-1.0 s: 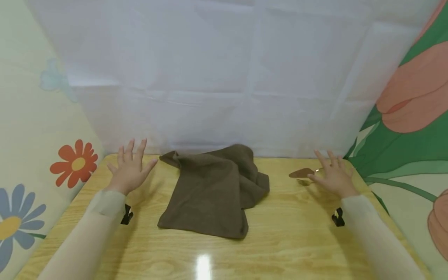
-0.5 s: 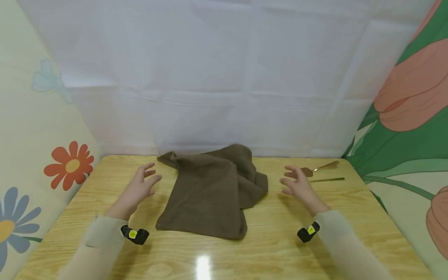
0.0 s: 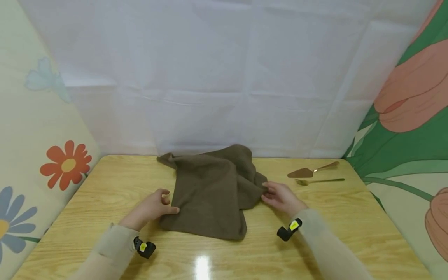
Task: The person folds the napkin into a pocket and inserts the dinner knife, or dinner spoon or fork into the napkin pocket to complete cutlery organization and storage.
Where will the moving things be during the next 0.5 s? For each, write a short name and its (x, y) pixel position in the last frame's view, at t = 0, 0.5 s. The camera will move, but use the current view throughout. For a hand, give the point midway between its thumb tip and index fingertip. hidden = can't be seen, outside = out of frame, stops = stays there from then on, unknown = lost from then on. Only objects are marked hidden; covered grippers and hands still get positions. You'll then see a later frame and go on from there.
right hand: (248, 183) (242, 171)

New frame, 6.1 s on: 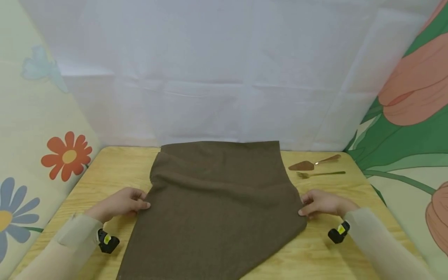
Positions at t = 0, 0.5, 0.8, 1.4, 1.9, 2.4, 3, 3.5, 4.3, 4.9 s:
brown cloth napkin: (216, 206) (220, 210) (220, 212) (224, 214) (223, 215) (224, 214) (226, 213) (224, 205) (223, 201) (225, 210)
left hand: (136, 205) (137, 206) (143, 216) (134, 240) (127, 238) (124, 262) (126, 233) (126, 213) (113, 207) (92, 222)
right hand: (283, 211) (282, 190) (290, 231) (292, 238) (294, 235) (296, 236) (296, 218) (292, 205) (307, 198) (334, 211)

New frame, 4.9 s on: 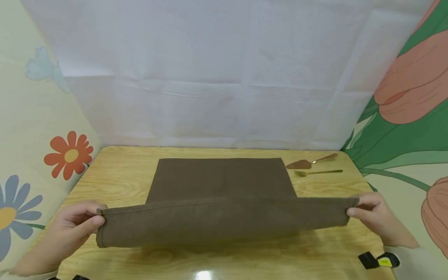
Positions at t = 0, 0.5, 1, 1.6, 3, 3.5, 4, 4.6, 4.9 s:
brown cloth napkin: (223, 206) (223, 204) (223, 196) (220, 192) (221, 192) (220, 195) (209, 192) stops
left hand: (94, 217) (121, 181) (140, 160) (144, 161) (153, 161) (148, 168) (139, 161) (195, 168) (215, 172)
right hand: (328, 207) (303, 187) (282, 162) (269, 156) (274, 162) (282, 184) (275, 196) (273, 197) (274, 201)

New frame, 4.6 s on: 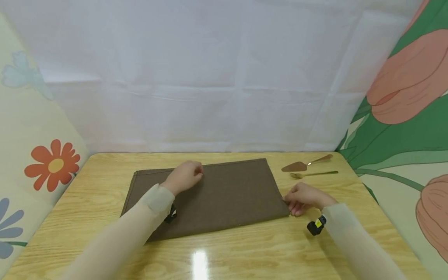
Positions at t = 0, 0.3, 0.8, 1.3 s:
brown cloth napkin: (206, 198) (208, 199) (197, 198) (196, 200)
left hand: (189, 174) (210, 177) (225, 174) (246, 172)
right hand: (270, 201) (271, 205) (271, 210) (272, 211)

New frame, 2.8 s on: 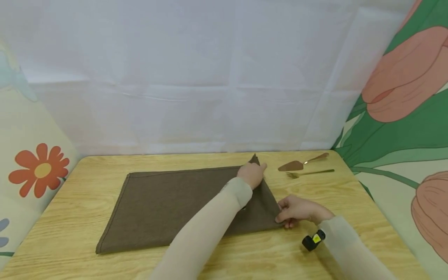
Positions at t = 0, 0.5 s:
right hand: (262, 218) (254, 211)

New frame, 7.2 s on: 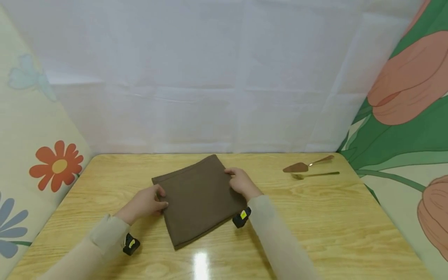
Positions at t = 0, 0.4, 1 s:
left hand: (152, 200) (158, 197) (158, 177)
right hand: (214, 176) (226, 172) (235, 211)

